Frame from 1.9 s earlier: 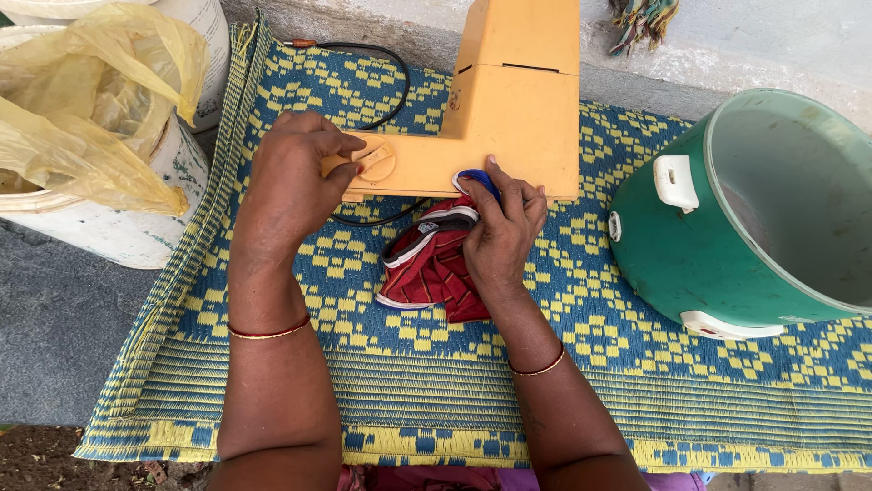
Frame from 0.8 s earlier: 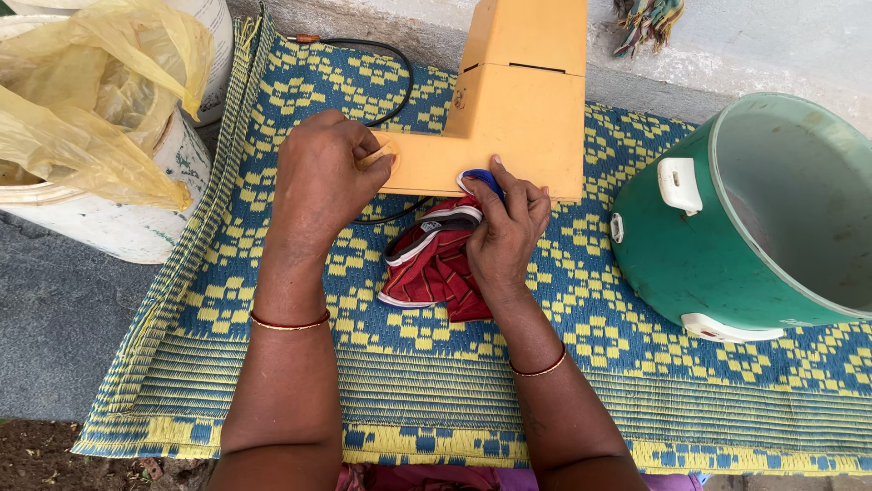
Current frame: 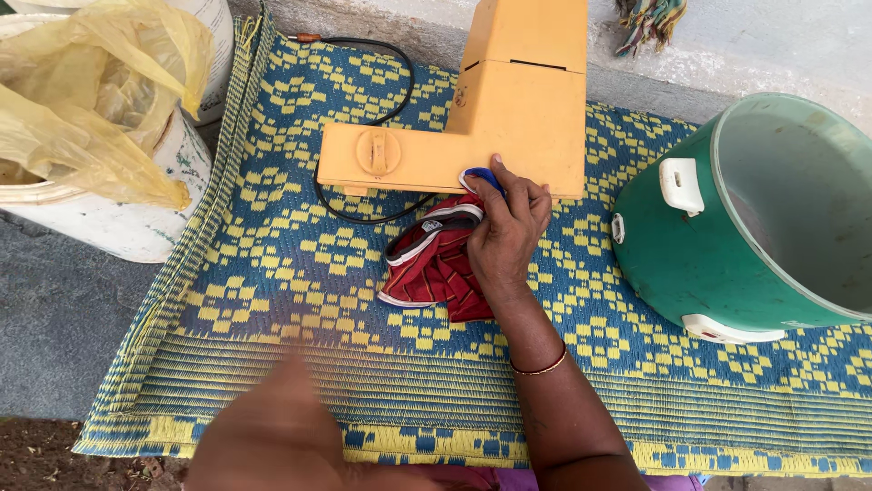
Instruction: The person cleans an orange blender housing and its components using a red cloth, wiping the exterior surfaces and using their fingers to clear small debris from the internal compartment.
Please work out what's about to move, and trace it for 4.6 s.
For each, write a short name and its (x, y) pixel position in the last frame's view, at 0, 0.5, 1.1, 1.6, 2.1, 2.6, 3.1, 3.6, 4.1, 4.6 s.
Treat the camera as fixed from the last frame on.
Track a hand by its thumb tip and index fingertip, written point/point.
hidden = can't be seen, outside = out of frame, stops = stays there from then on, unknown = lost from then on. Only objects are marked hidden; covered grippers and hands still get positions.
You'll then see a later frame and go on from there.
left hand: (465, 401)/(487, 365) (380, 191)/(391, 133) (392, 181)/(373, 139) (390, 179)/(362, 132) (384, 176)/(385, 137) (386, 187)/(390, 132) (380, 176)/(370, 126) (116, 149)/(212, 51) (337, 152)/(337, 100) (315, 95)/(346, 125)

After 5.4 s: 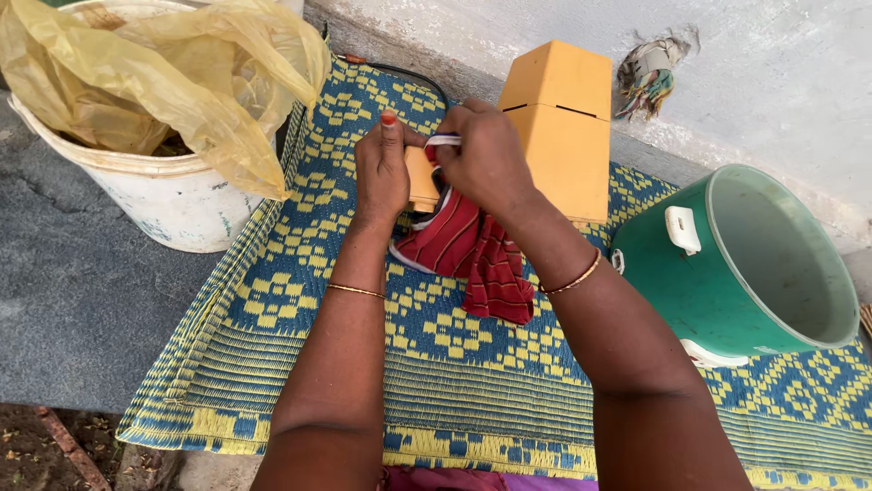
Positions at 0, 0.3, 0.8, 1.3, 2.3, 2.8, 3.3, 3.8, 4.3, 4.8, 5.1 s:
red cloth with white and blue trim: (466, 243) (466, 250) (487, 269) (487, 265) (526, 327) (574, 347) (537, 312) (518, 283) stops
left hand: (386, 117)/(419, 147) (383, 117)/(415, 147) (381, 116)/(419, 149) (401, 121)/(417, 154) (416, 118)/(418, 148) (423, 118)/(420, 146) (426, 126)/(423, 146) (441, 139)/(414, 157) stops
right hand: (441, 142)/(448, 138) (426, 149)/(436, 142) (421, 198)/(424, 194) (549, 229)/(546, 227) (553, 354)/(554, 345) (635, 349)/(613, 325) (536, 277)/(562, 260) (475, 237)/(457, 209) (480, 236)/(459, 210) (494, 233)/(477, 206) (481, 235)/(468, 207)

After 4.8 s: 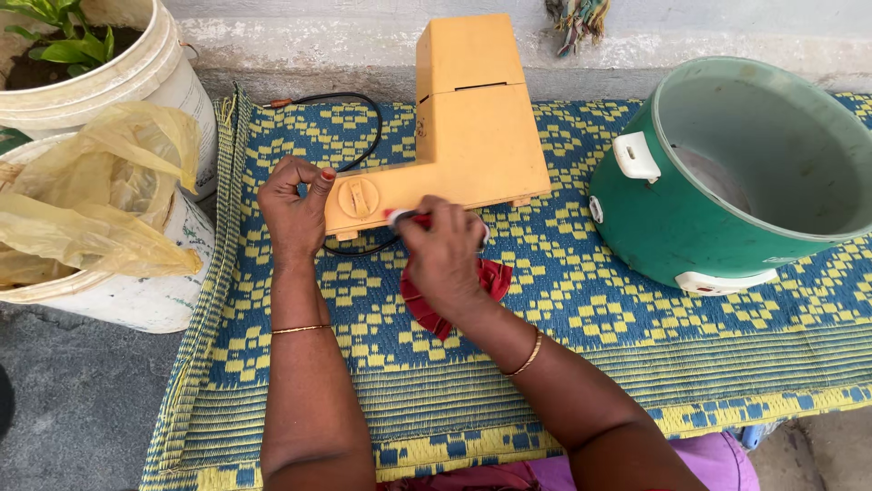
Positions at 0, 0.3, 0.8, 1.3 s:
left hand: (337, 169)/(322, 184) (337, 169)/(324, 182) (337, 171)/(324, 184) (356, 164)/(327, 189)

